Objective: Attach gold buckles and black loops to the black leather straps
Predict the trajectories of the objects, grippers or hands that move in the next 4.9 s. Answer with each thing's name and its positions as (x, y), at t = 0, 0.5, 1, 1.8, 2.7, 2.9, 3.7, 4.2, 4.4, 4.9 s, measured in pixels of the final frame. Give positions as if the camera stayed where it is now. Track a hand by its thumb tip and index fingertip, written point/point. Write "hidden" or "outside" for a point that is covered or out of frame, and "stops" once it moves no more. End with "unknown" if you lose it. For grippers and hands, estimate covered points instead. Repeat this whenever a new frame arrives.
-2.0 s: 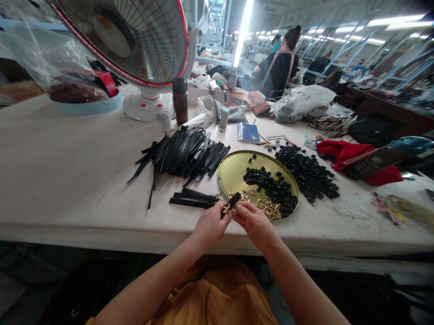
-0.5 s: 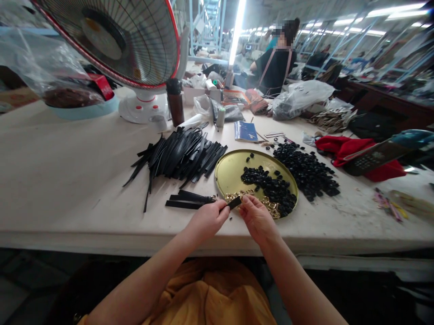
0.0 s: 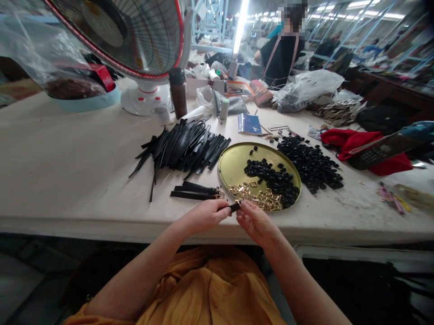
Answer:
black leather strap: (233, 209) (232, 202) (233, 203) (234, 212) (237, 208) (239, 202) (236, 188) (233, 206) (233, 206) (230, 205)
gold buckle: (239, 204) (229, 203) (228, 204) (238, 208) hidden hidden hidden hidden hidden hidden
small black loop: hidden hidden hidden hidden hidden hidden (246, 185) (240, 202) (240, 203) (236, 201)
left hand: (232, 210)/(232, 218) (232, 208)/(230, 215) (232, 208)/(228, 216) (239, 215)/(234, 222) (240, 210)/(232, 220) (239, 205)/(234, 206) (241, 189)/(240, 196) (234, 209)/(231, 218) (234, 208)/(231, 217) (235, 205)/(235, 214)
right hand: (241, 202)/(241, 202) (232, 203)/(233, 204) (233, 204)/(236, 210) (242, 205)/(241, 209) (240, 206)/(241, 207) (243, 204)/(240, 212) (251, 186)/(252, 186) (244, 202)/(243, 201) (244, 200)/(243, 199) (241, 196)/(241, 201)

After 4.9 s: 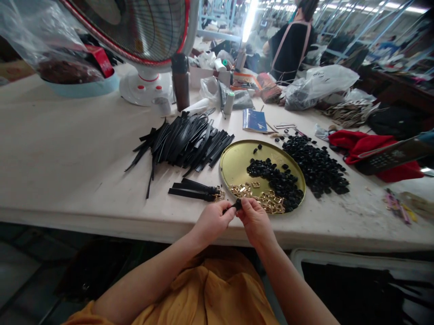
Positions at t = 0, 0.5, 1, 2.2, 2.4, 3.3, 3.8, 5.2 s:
black leather strap: (231, 209) (230, 205) (231, 209) (231, 205) (231, 209) (230, 225) (225, 226) (191, 197)
gold buckle: hidden hidden hidden (227, 202) (227, 204) (244, 219) hidden hidden
small black loop: (238, 204) (237, 201) (239, 206) (235, 204) (234, 208) (234, 226) (230, 227) hidden
left hand: (236, 209)/(235, 219) (235, 205)/(235, 214) (235, 209)/(234, 219) (232, 207)/(233, 199) (232, 208)/(232, 199) (231, 234)/(234, 231) (227, 229)/(231, 228) (189, 157)/(187, 157)
right hand: (243, 199)/(243, 204) (242, 202)/(242, 202) (243, 204)/(244, 205) (247, 202)/(237, 206) (236, 207)/(233, 208) (240, 222)/(240, 218) (234, 225)/(233, 223) (212, 199)/(213, 186)

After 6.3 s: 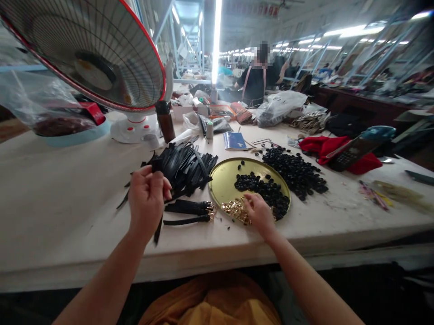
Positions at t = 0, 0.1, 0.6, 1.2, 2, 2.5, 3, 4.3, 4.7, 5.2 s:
black leather strap: (161, 209) (185, 215) (212, 253) (210, 247) (222, 223) (224, 221) (220, 215) (219, 221) (216, 218) (212, 215)
gold buckle: hidden hidden hidden hidden hidden hidden hidden (233, 220) (226, 215) (223, 211)
small black loop: hidden hidden (242, 187) (248, 191) (234, 216) (230, 217) hidden hidden hidden hidden
left hand: (166, 178)/(163, 174) (193, 197)/(194, 192) (219, 224)/(223, 213) (221, 223)/(224, 216) (226, 223)/(227, 229) (228, 222)/(228, 230) (221, 216)/(224, 214) (229, 227)/(226, 230) (223, 224)/(224, 224) (217, 217)/(219, 221)
right hand: (245, 201)/(243, 196) (251, 194)/(249, 190) (243, 188)/(245, 186) (251, 193)/(251, 193) (237, 214)/(232, 208) (233, 216)/(231, 216) (229, 210)/(230, 216) (229, 228)/(224, 222) (224, 224)/(220, 213) (224, 214)/(225, 212)

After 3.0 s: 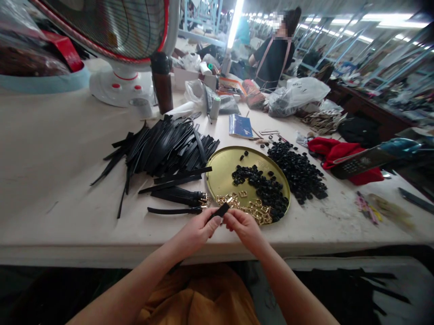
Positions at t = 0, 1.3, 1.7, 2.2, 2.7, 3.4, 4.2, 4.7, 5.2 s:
black leather strap: (217, 215) (218, 226) (214, 222) (208, 215) (218, 226) (217, 245) (218, 249) (218, 240) (220, 229)
gold buckle: hidden (234, 227) (227, 220) (222, 212) (226, 218) (221, 249) (219, 258) (216, 242) (214, 231)
left hand: (219, 217)/(221, 213) (231, 240)/(225, 239) (222, 231)/(222, 228) (214, 220)/(215, 223) (216, 231)/(219, 235) (222, 251)/(216, 255) (214, 250)/(213, 259) (218, 247)/(215, 254) (220, 235)/(213, 238)
right hand: (229, 210)/(228, 216) (228, 236)/(223, 228) (223, 231)/(219, 215) (223, 217)/(224, 212) (229, 216)/(229, 209) (225, 244)/(226, 246) (227, 242)/(226, 248) (220, 242)/(220, 243) (219, 232)/(223, 237)

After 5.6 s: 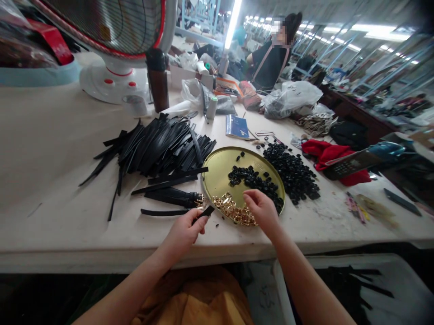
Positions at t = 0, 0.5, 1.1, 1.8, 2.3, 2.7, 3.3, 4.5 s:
black leather strap: (204, 214) (209, 214) (212, 245) (208, 249) (205, 244) (199, 239) (205, 251) (203, 257)
gold buckle: hidden hidden hidden hidden hidden hidden (210, 236) (224, 239)
small black loop: hidden (238, 188) (228, 230) (224, 239) (214, 236) (206, 236) (213, 241) (210, 252)
left hand: (209, 217)/(208, 223) (214, 216)/(212, 224) (220, 241)/(217, 249) (213, 247)/(213, 254) (212, 245)/(214, 247) (203, 242)/(207, 224) (206, 250)/(202, 249) (206, 265)/(210, 254)
right hand: (242, 196)/(240, 196) (239, 189)/(239, 192) (234, 230)/(231, 229) (230, 239)/(230, 239) (219, 236)/(218, 231) (209, 236)/(208, 236) (217, 243)/(219, 244) (213, 248)/(216, 238)

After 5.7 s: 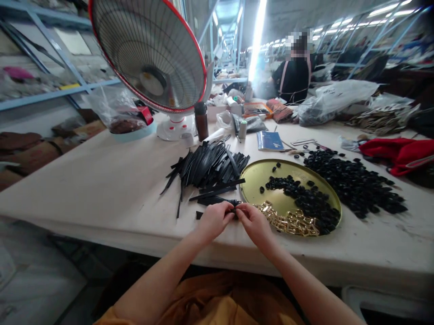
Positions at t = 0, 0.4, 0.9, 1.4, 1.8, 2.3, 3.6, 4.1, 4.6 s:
black leather strap: (229, 210) (225, 207) (218, 207) stops
black leather strap: (218, 190) (218, 188) (236, 180) (243, 213) (257, 244) (241, 252) (253, 235) (251, 217) (247, 214)
small black loop: hidden (260, 186) (260, 185) (267, 201) (274, 219) (255, 224) (264, 224) hidden hidden
left hand: (233, 215)/(234, 211) (225, 189)/(223, 188) (230, 183)/(236, 182) (241, 230)/(253, 230) (247, 268)/(267, 274) (252, 235)/(249, 226) (254, 238)/(257, 246) (251, 220)/(250, 228) (248, 218)/(249, 224)
right hand: (237, 212)/(235, 211) (236, 204)/(236, 200) (263, 185)/(263, 185) (266, 201)/(270, 202) (275, 217)/(275, 222) (255, 223)/(260, 230) (261, 228)/(261, 227) (290, 205)/(290, 206) (289, 210)/(292, 210)

